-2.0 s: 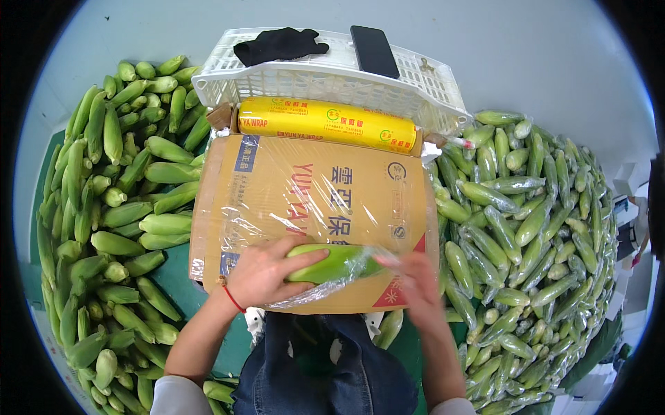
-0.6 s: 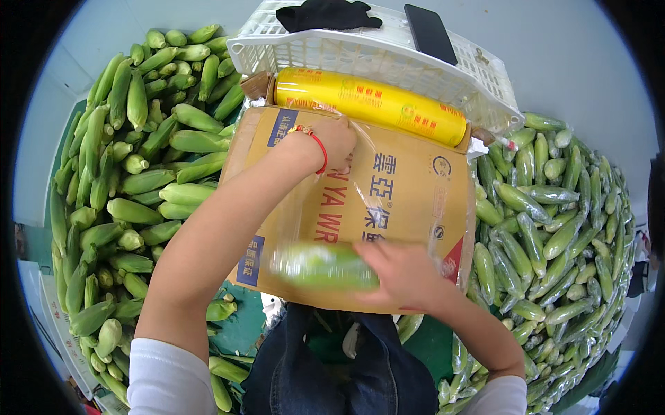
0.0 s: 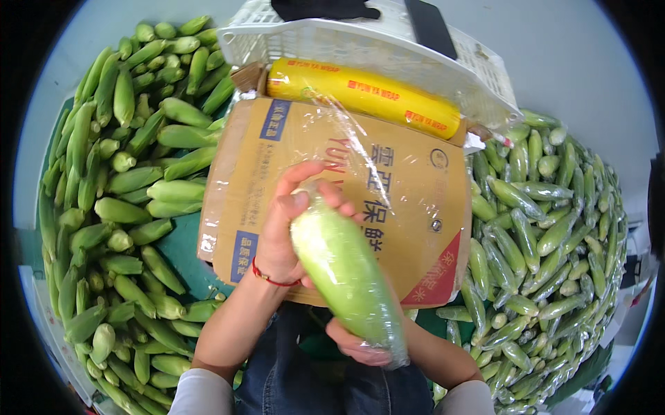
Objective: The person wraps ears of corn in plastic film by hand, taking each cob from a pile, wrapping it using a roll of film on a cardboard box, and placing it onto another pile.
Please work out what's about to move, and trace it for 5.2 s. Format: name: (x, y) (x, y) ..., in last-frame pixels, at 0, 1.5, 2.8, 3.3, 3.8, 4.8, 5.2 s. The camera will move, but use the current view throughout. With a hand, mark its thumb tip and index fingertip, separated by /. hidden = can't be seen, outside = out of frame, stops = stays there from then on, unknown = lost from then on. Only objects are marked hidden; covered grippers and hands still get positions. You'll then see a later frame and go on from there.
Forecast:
green ear of corn: (179, 191) (179, 191) (363, 254) (345, 226) (354, 254) (379, 303) (355, 266)
left hand: (300, 202)/(314, 160) (245, 195)/(243, 190) (303, 281)/(320, 248) (288, 268)/(272, 237) (336, 260)/(338, 224) (360, 246)/(373, 210) (303, 239)/(292, 203)
right hand: (368, 266)/(319, 308) (419, 228)/(421, 221) (425, 293)/(424, 290) (373, 242)/(395, 211) (368, 239)/(381, 233) (409, 289)/(355, 302) (410, 260)/(402, 241)

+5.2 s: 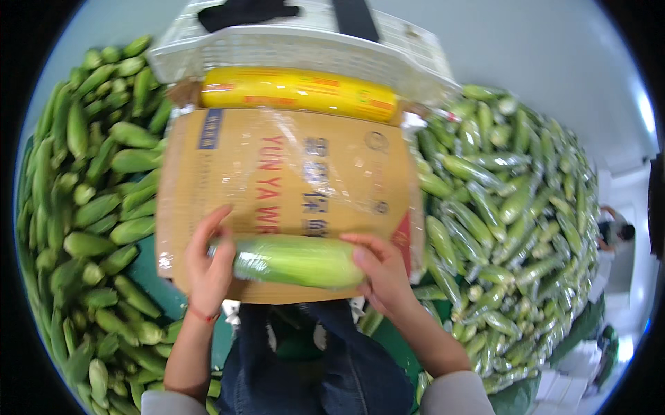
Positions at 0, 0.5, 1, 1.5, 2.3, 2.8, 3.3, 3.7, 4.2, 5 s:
green ear of corn: (296, 261) (410, 282) hidden hidden hidden hidden hidden hidden hidden hidden
green ear of corn: hidden hidden hidden (156, 246) (193, 237) (302, 241) (289, 220) (308, 226) (283, 292) (322, 269)
left hand: (241, 243)/(226, 210) (345, 314)/(367, 277) (214, 124)/(211, 122) (214, 317)/(209, 310) (179, 289)/(155, 252) (280, 284)/(259, 221) (266, 193)/(263, 184) (277, 207)/(260, 162) (270, 159)/(269, 135) (241, 254)/(255, 245)
right hand: (353, 248)/(344, 230) (448, 273)/(422, 261) (324, 219)/(345, 175) (399, 275)/(397, 274) (388, 276)/(383, 277) (330, 246)/(339, 224) (312, 209)/(327, 198) (309, 256)/(306, 215) (320, 308)/(302, 268) (390, 249)/(373, 231)

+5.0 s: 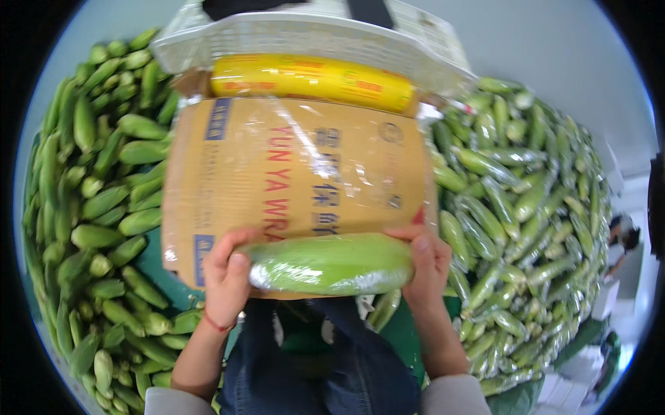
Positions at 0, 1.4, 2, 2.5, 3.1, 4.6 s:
green ear of corn: (140, 221) (140, 221) (149, 227) (148, 264) (290, 232) (291, 330)
left hand: (244, 249)/(259, 239) (180, 259)/(177, 256) (149, 220)/(158, 222) (168, 325)/(155, 292) (261, 274)/(228, 214) (293, 165)/(289, 137)
right hand: (401, 245)/(383, 225) (387, 219)/(388, 221) (395, 270)/(396, 270) (384, 268)/(385, 266) (322, 243)/(336, 211) (337, 341)/(315, 294)

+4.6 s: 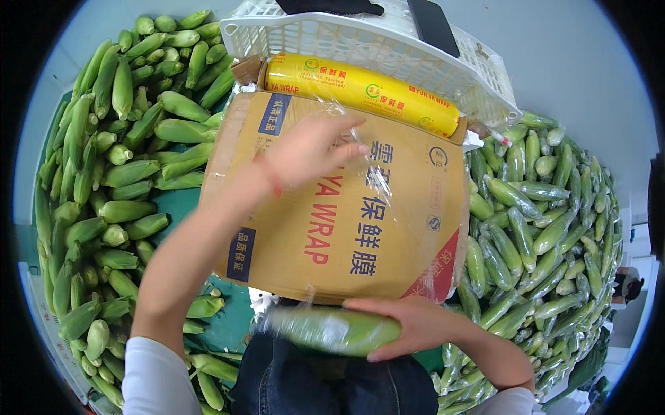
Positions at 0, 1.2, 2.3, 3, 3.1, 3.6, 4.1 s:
green ear of corn: (332, 330) (439, 293) hidden hidden hidden hidden hidden
green ear of corn: (180, 182) (180, 182) (180, 182) (183, 180) (172, 187) (270, 244) (336, 220)
left hand: (357, 171)/(355, 143) (391, 328)/(415, 270) (238, 236)/(233, 236) (197, 170)/(198, 179) (189, 184)/(194, 188) (241, 289)/(236, 240) (312, 249)/(299, 192)
right hand: (371, 347)/(354, 298) (461, 293)/(433, 265) (436, 241)/(435, 240) (438, 278)/(433, 277) (435, 279)/(432, 278) (420, 268)/(421, 267) (368, 236)/(383, 208)

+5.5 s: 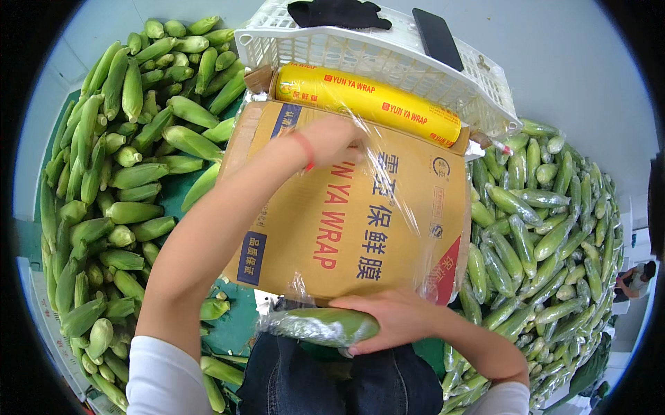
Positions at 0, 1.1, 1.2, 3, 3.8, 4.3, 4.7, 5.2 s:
green ear of corn: (320, 326) (457, 292) (468, 300) hidden hidden hidden hidden hidden
green ear of corn: (202, 187) hidden hidden (219, 198) (370, 245) (345, 225) (342, 218) (351, 246)
left hand: (362, 159)/(364, 146) (387, 323)/(420, 290) (384, 319)/(416, 288) (218, 217)/(206, 217) (338, 263)/(355, 230) (295, 133)/(283, 127) (279, 246)/(277, 240) (327, 239)/(322, 230)
right hand: (356, 340)/(343, 294) (453, 292)/(439, 276) (468, 299)/(454, 285) (448, 289)/(439, 287) (411, 259)/(415, 243) (375, 219)/(389, 210) (379, 211)/(392, 204) (371, 226)/(390, 239)

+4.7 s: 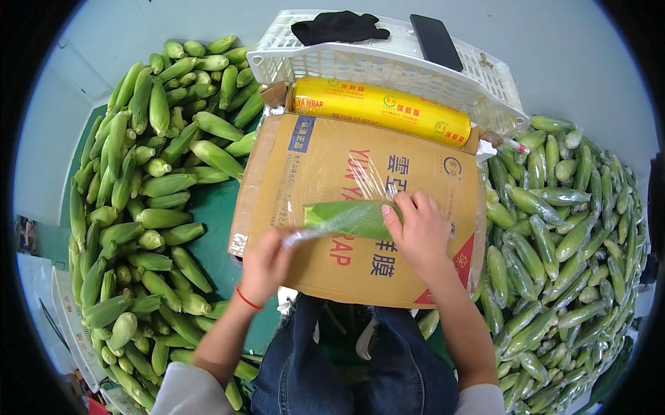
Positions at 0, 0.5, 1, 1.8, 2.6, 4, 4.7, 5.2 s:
green ear of corn: (353, 220) (363, 246) (359, 188) (363, 277) (415, 254) hidden hidden hidden
green ear of corn: (216, 159) (216, 159) (216, 159) (216, 159) (216, 159) (216, 159) (220, 160) (211, 191)
left hand: (292, 247)/(290, 242) (337, 240)/(333, 231) (353, 151)/(359, 129) (344, 216)/(342, 176) (365, 300)/(373, 241) (262, 224)/(259, 221) (245, 169)/(236, 180) (216, 219)/(225, 214)
right hand: (387, 212)/(400, 204) (380, 226)/(400, 239) (363, 209)/(367, 170) (377, 261)/(328, 302) (412, 252)/(407, 228) (451, 235)/(451, 230) (459, 294)/(460, 291) (455, 298)/(457, 297)

